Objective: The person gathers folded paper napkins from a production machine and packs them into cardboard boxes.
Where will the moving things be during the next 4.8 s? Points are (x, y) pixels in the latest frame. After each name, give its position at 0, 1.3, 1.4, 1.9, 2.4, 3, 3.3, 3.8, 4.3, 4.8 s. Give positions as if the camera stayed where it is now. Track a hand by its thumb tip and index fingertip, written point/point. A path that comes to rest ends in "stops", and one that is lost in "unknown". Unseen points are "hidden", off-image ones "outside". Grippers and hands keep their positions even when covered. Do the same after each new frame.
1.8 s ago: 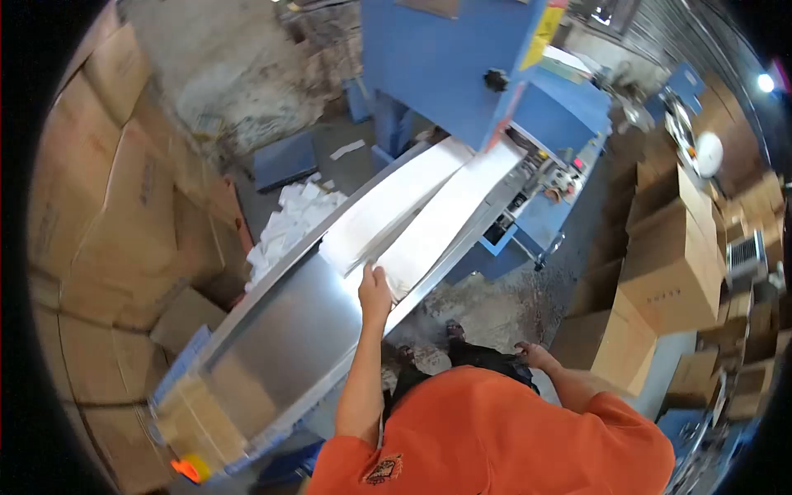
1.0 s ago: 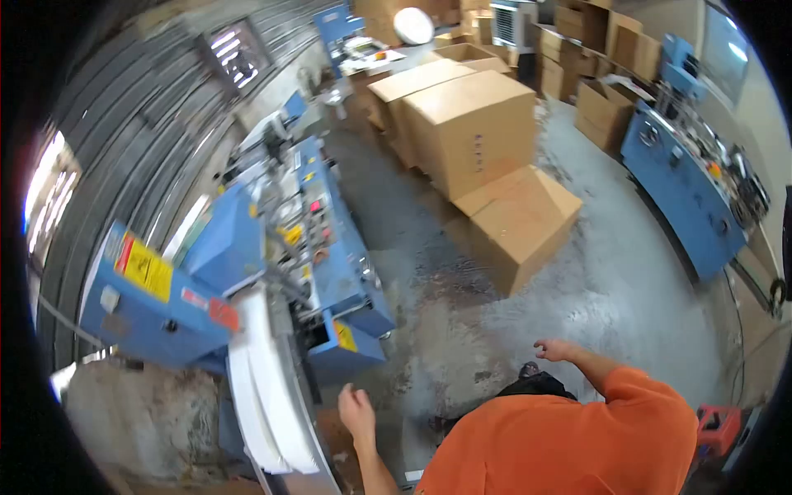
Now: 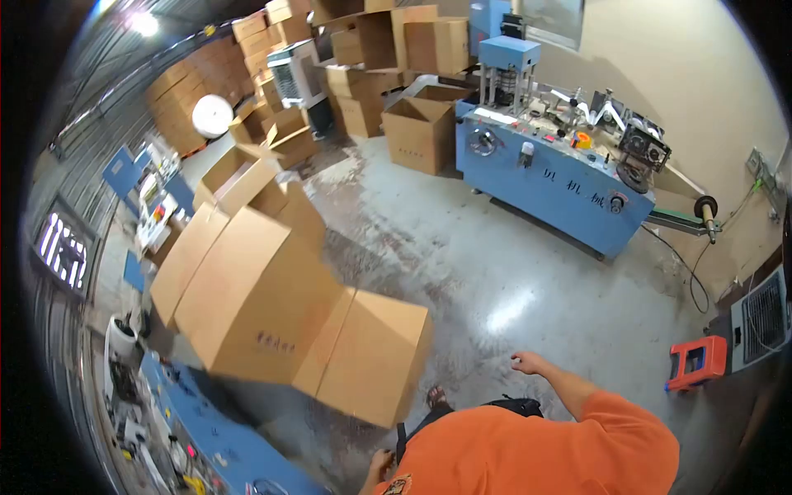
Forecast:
left hand: (394, 451)/(396, 455) (370, 228)/(366, 235) (357, 203)/(355, 210) (329, 169)/(327, 175) (301, 166)/(303, 175) (258, 154)/(258, 160) (253, 164)/(256, 169) (205, 179)/(206, 182) (167, 179)/(167, 182) (151, 189)/(152, 193)
right hand: (510, 367)/(510, 358) (448, 168)/(450, 169) (449, 166)/(451, 167) (398, 128)/(400, 130) (322, 119)/(322, 120) (307, 127)/(309, 128) (248, 130)/(248, 131) (215, 155)/(214, 156) (157, 176)/(154, 175) (150, 183)/(147, 185)

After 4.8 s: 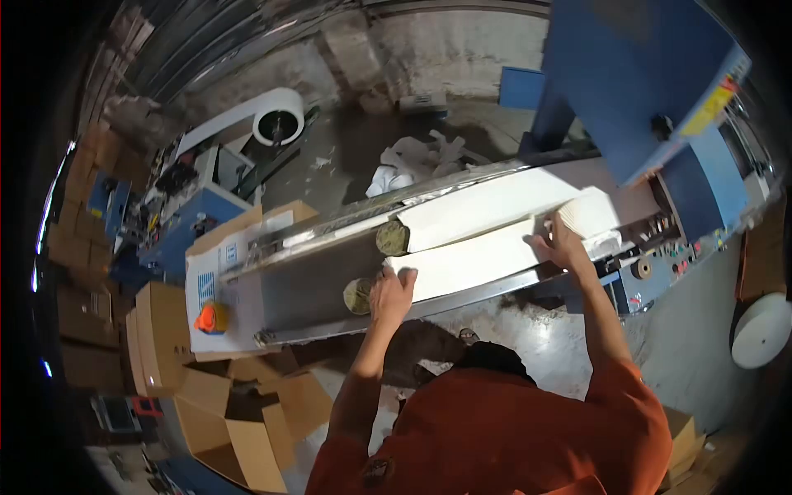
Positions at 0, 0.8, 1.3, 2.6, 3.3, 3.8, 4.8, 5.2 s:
stack of white folded napkins: (470, 261) (257, 374) (215, 448) hidden hidden hidden hidden hidden
stack of white folded napkins: (480, 209) (480, 209) (480, 209) (480, 209) (487, 198) (405, 249) (205, 444) (237, 435)
round tape-wrapped weight: (360, 296) hidden hidden (365, 294) (545, 238) stops
left hand: (410, 272)/(391, 275) (242, 402)/(224, 397) (220, 461)/(217, 466) (355, 292)/(353, 283) (443, 222)/(420, 216) (356, 259)/(336, 252) (211, 461)/(206, 467) (234, 453)/(235, 454)
right hand: (534, 239)/(546, 218) (281, 361)/(257, 314) (216, 440)/(201, 418) (542, 263)/(540, 254) (544, 180)/(557, 164) (442, 230)/(459, 190) (205, 435)/(189, 418) (229, 428)/(220, 412)

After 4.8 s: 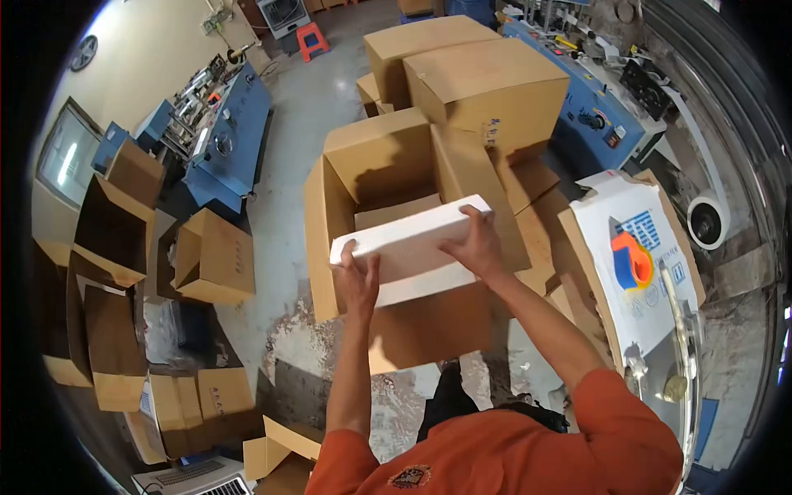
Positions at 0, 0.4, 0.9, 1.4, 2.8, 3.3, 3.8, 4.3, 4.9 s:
round tape-wrapped weight: (674, 387) (674, 387) (674, 387) (674, 387) (674, 484) (675, 492) (674, 490) (674, 490) hidden
left hand: (379, 258)/(354, 243) (372, 248)/(364, 243) (371, 260)/(363, 251) (670, 371)/(670, 360) (669, 489)/(676, 475) outside/(677, 487) outside outside outside
right hand: (442, 249)/(467, 211) (424, 246)/(441, 222) (583, 352)/(593, 332) (664, 476)/(670, 475) outside outside outside outside outside

